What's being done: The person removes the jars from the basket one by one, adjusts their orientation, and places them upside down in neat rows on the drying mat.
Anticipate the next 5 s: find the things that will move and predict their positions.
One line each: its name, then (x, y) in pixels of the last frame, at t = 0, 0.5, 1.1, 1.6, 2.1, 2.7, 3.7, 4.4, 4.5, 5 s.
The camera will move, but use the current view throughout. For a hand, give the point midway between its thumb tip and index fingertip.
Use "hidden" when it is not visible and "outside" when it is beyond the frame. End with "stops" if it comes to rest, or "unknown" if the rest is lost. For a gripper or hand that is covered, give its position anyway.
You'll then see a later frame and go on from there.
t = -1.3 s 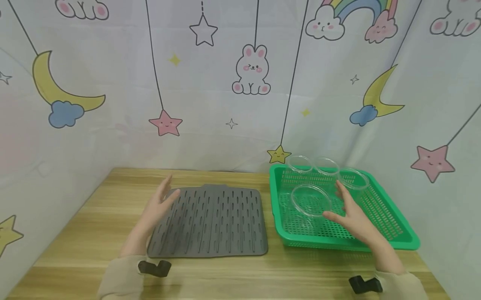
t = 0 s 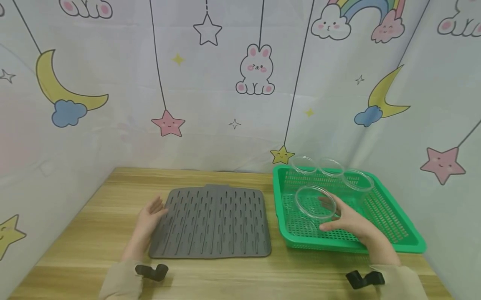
wide clear plastic jar: (311, 213) (311, 213) (311, 213) (311, 211) (313, 205) (313, 189) (268, 168) (235, 180) (233, 182) (225, 198)
right hand: (315, 205) (314, 206) (312, 207) (312, 205) (315, 194) (312, 179) (259, 166) (221, 181) (218, 184) (208, 198)

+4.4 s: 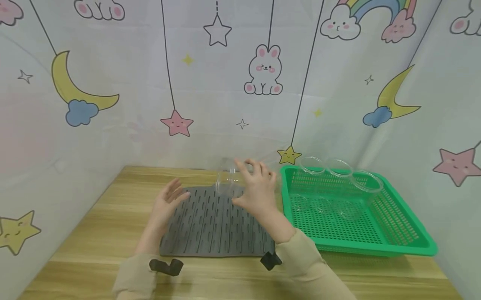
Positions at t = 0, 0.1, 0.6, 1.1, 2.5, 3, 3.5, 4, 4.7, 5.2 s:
wide clear plastic jar: (243, 178) (241, 181) (233, 196) (231, 199) (213, 186) (220, 186) (220, 188) (217, 187) (218, 183) (205, 183)
left hand: (180, 184) (184, 185) (198, 187) (203, 191) (184, 184) (193, 183) (194, 185) (187, 185) (168, 192) (167, 203)
right hand: (229, 179) (227, 182) (216, 195) (211, 201) (242, 185) (239, 186) (238, 182) (236, 181) (232, 175) (213, 173)

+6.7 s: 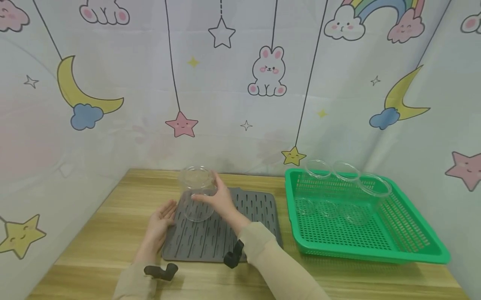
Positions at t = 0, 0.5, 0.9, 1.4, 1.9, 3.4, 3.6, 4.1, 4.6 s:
right hand: (200, 180) (198, 180) (198, 180) (204, 178) (224, 160) (371, 166) (377, 172) (375, 187) (365, 191)

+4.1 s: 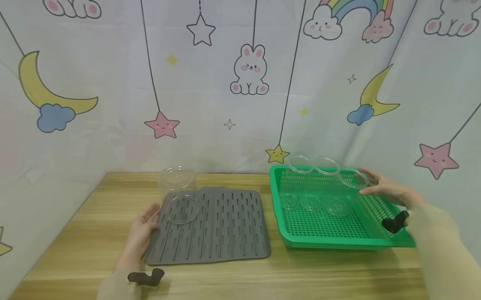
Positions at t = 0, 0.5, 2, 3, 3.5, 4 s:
clear plastic jar: (345, 193) (345, 193) (359, 180) (358, 145) (316, 149) (269, 173)
left hand: (154, 214) (154, 214) (154, 214) (135, 188) (154, 176) (186, 184)
right hand: (353, 180) (345, 185) (354, 167) (348, 135) (308, 146) (257, 174)

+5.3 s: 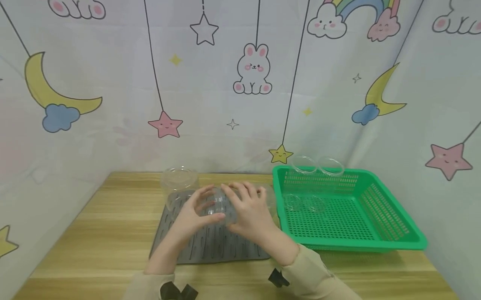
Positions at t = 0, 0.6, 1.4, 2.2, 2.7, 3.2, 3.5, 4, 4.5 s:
clear plastic jar: (240, 202) (235, 202) (228, 188) (230, 186) (232, 188) stops
left hand: (216, 198) (212, 198) (198, 191) (202, 188) (203, 190) (202, 191) (200, 190) (170, 181) (148, 183)
right hand: (220, 206) (217, 206) (249, 181) (251, 181) (250, 179) (250, 177) (250, 178) (250, 172) (242, 175)

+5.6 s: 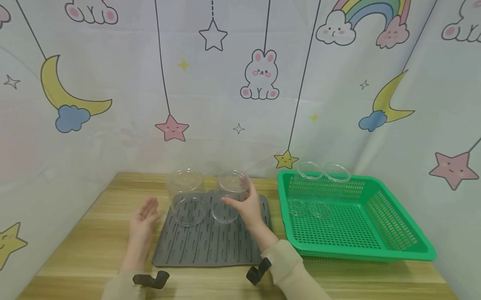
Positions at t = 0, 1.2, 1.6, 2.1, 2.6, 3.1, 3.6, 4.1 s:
clear plastic jar: (230, 196) (221, 197) stops
left hand: (153, 204) (161, 214) stops
right hand: (229, 183) (220, 182) (220, 182) (219, 183) (222, 181) (236, 175) (280, 165) (333, 159)

